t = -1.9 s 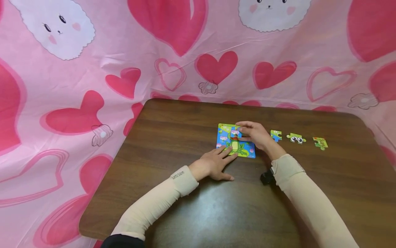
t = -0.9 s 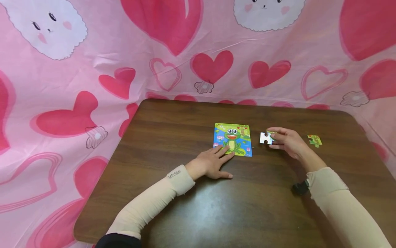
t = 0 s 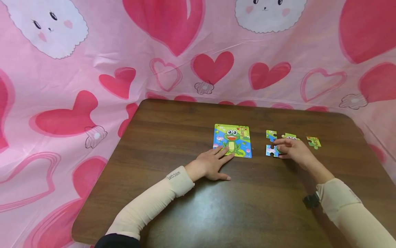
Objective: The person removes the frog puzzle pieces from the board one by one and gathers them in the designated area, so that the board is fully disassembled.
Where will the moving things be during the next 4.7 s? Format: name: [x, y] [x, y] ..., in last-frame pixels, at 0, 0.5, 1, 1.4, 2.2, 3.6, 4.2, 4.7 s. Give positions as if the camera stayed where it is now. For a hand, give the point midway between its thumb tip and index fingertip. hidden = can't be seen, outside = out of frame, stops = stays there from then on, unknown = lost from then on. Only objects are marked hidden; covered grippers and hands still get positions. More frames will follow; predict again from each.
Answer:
right hand: [276, 146] [280, 142] [279, 135] [272, 132] [257, 128] [235, 127] stops

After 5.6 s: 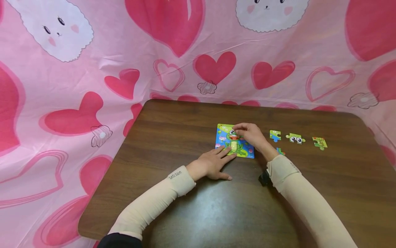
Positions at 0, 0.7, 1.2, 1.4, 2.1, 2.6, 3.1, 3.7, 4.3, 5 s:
puzzle piece with frog's red mouth: [235, 138] [234, 139] [234, 138] [235, 136] [260, 134] [279, 139] [298, 145] [296, 152] [296, 152] [293, 152]
right hand: [235, 130] [236, 132] [236, 132] [237, 131] [262, 126] [281, 130] [300, 136] [298, 142] stops

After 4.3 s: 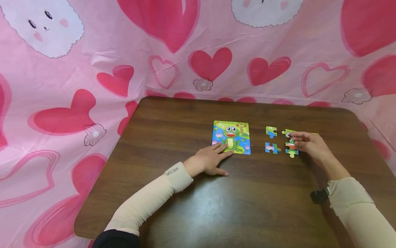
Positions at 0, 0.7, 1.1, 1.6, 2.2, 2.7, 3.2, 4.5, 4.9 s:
right hand: [293, 140] [295, 139] [294, 133] [281, 127] [262, 120] [245, 120] [240, 124] [240, 130] [241, 132]

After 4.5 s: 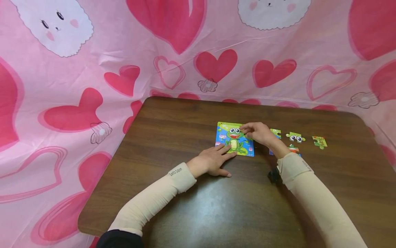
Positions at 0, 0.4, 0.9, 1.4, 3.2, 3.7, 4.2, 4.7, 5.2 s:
green and blue puzzle edge piece: [247, 138] [247, 137] [249, 135] [269, 132] [318, 155] stops
right hand: [244, 132] [244, 133] [249, 128] [273, 125] [324, 147] unknown

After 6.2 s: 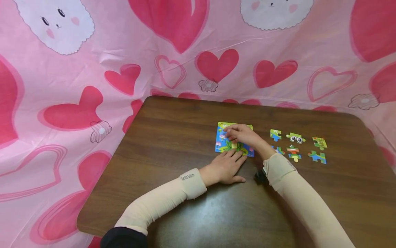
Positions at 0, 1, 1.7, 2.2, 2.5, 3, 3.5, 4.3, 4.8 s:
left hand: [247, 170] [246, 172] [239, 169] stops

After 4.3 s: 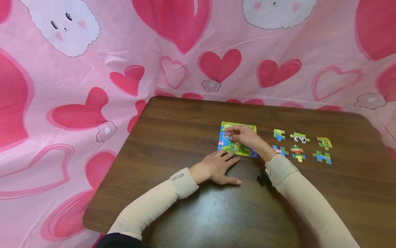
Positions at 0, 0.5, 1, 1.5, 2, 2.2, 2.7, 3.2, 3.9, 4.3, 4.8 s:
blue corner puzzle piece with lily pad: [226, 142] [226, 141] [225, 141] [226, 142] [240, 136] [249, 136] [272, 143] [285, 161] [284, 172] stops
right hand: [227, 135] [227, 135] [225, 136] [227, 136] [241, 129] [251, 129] [275, 135] [287, 153] [287, 165] stops

